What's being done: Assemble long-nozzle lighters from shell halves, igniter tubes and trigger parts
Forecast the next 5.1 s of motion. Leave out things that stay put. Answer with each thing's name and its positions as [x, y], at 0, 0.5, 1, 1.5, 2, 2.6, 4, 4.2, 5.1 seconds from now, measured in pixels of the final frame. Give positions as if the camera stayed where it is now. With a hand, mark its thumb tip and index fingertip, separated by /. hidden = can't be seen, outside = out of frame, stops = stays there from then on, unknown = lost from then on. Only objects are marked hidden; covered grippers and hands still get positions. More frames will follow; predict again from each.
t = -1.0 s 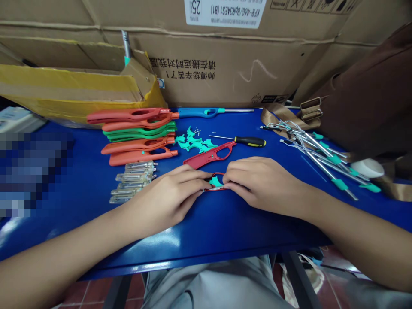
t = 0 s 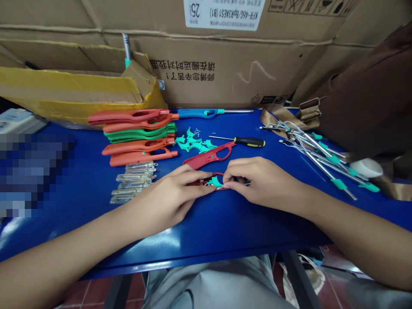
red lighter body with teal trigger and metal nozzle: [216, 183] [216, 183] [216, 182] [215, 182] [213, 184] [212, 186] [203, 185] stops
red lighter shell half: [208, 156] [208, 156] [208, 156] [208, 156] [207, 163] [206, 177] [201, 181] stops
left hand: [195, 192]/[220, 190] [196, 191]/[220, 190] [197, 190]/[222, 189] [197, 190]/[218, 188] [197, 178]/[208, 168] [196, 186]/[202, 174] [186, 190]/[190, 183] [189, 191]/[191, 184] [191, 189]/[194, 182]
right hand: [226, 183]/[227, 187] [226, 185]/[228, 188] [228, 182]/[228, 186] [225, 178]/[226, 182] [230, 162]/[229, 162] [219, 168]/[217, 164] [216, 191]/[211, 175] [218, 189]/[213, 175] [220, 189]/[216, 175]

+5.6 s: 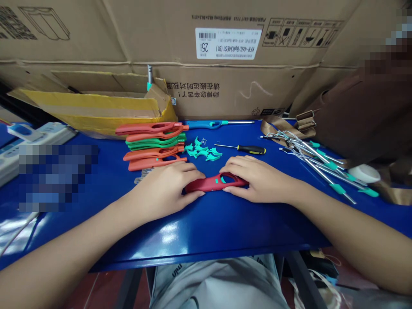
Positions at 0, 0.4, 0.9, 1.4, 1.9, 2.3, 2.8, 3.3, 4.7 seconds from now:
red lighter body with teal trigger and metal nozzle: [212, 185] [213, 186] [213, 186] [213, 183] [213, 182] [215, 182] [216, 185] [217, 181] [216, 177]
left hand: [200, 190]/[203, 185] [200, 191]/[203, 185] [198, 191]/[203, 180] [201, 188]/[205, 177] [204, 184]/[204, 176] [206, 186]/[204, 181] [209, 190]/[210, 183] [210, 191]/[208, 181] [205, 183]/[202, 177]
right hand: [227, 190]/[221, 179] [227, 190]/[221, 179] [227, 190]/[219, 178] [226, 188]/[218, 176] [225, 185]/[220, 175] [227, 186]/[221, 178] [226, 189]/[223, 182] [232, 185]/[228, 179] [233, 183]/[237, 182]

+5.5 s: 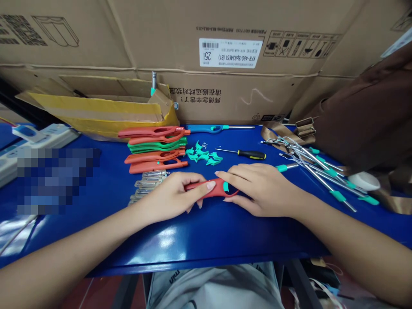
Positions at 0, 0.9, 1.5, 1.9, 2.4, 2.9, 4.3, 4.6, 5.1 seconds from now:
red lighter body with teal trigger and metal nozzle: [214, 188] [214, 194] [210, 183] [212, 179] [204, 164] [207, 174] [213, 179] [214, 180] [215, 175]
left hand: [218, 186]/[211, 199] [213, 203]/[212, 198] [210, 191]/[208, 184] [214, 183]/[201, 193] [201, 162]/[193, 179] [211, 173]/[199, 189] [207, 186]/[216, 173] [207, 188]/[216, 174] [210, 183]/[212, 166]
right hand: [227, 199]/[219, 177] [228, 198]/[226, 191] [232, 185]/[240, 188] [229, 186]/[238, 181] [260, 152]/[252, 138] [244, 176]/[240, 171] [235, 179]/[229, 171] [238, 179]/[231, 173] [237, 184]/[229, 170]

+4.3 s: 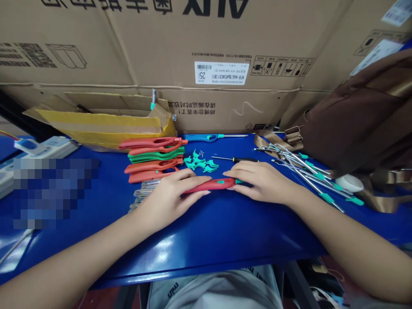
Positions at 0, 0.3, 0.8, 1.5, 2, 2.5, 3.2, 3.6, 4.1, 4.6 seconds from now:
red lighter body with teal trigger and metal nozzle: [210, 185] [211, 187] [212, 182] [218, 186] [217, 197] [214, 203] [219, 185] [218, 193] [218, 194] [215, 185]
left hand: [205, 192]/[213, 180] [205, 195]/[213, 181] [207, 189]/[208, 174] [211, 185]/[209, 187] [212, 205]/[221, 193] [216, 210]/[221, 204] [212, 189]/[212, 175] [211, 200]/[217, 189] [209, 203]/[216, 190] [206, 194]/[210, 185]
right hand: [231, 185]/[225, 177] [234, 185]/[227, 179] [232, 190]/[225, 177] [227, 194]/[226, 192] [228, 199]/[225, 195] [223, 207]/[222, 200] [226, 195]/[226, 184] [227, 198]/[221, 193] [227, 200]/[217, 185] [236, 190]/[237, 186]

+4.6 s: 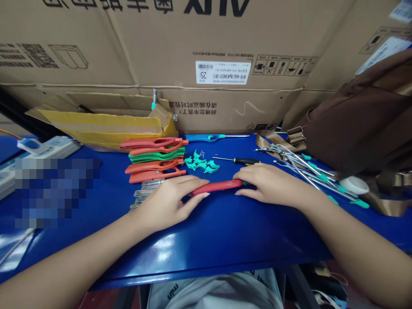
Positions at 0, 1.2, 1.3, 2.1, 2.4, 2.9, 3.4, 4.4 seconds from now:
red lighter body with teal trigger and metal nozzle: [216, 186] [212, 180] [211, 183] [212, 187] [213, 185] [213, 185] [209, 187] [212, 196]
left hand: [206, 196]/[211, 186] [196, 190]/[199, 189] [201, 191]/[200, 191] [202, 196]/[206, 186] [199, 191]/[203, 179] [199, 192]/[204, 181] [208, 184]/[197, 207] [192, 204]/[199, 194]
right hand: [237, 191]/[238, 187] [238, 178]/[238, 177] [238, 179]/[237, 176] [243, 180]/[237, 178] [246, 178]/[238, 176] [242, 178]/[237, 175] [239, 189]/[230, 180] [249, 164]/[247, 162]

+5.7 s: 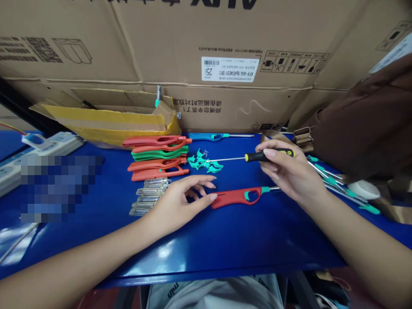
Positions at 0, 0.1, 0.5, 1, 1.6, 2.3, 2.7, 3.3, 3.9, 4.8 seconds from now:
black and yellow screwdriver: [254, 157] [253, 161] [255, 168] [255, 169] [250, 176] [237, 162] [242, 175] [239, 177] [234, 179] [231, 182]
left hand: [217, 196]/[217, 181] [217, 194]/[215, 178] [218, 194]/[216, 192] [215, 194]/[217, 197] [212, 199]/[215, 202] [218, 211]/[217, 188] [217, 215]/[224, 191] [216, 212]/[224, 194] [216, 211]/[224, 196] [216, 211]/[223, 198]
right hand: [262, 151]/[260, 152] [262, 151]/[261, 154] [262, 148]/[263, 159] [261, 147]/[261, 159] [252, 161]/[256, 172] [233, 157]/[233, 145] [241, 169]/[243, 160] [236, 175]/[238, 163] [228, 181]/[232, 161] [240, 184]/[232, 152]

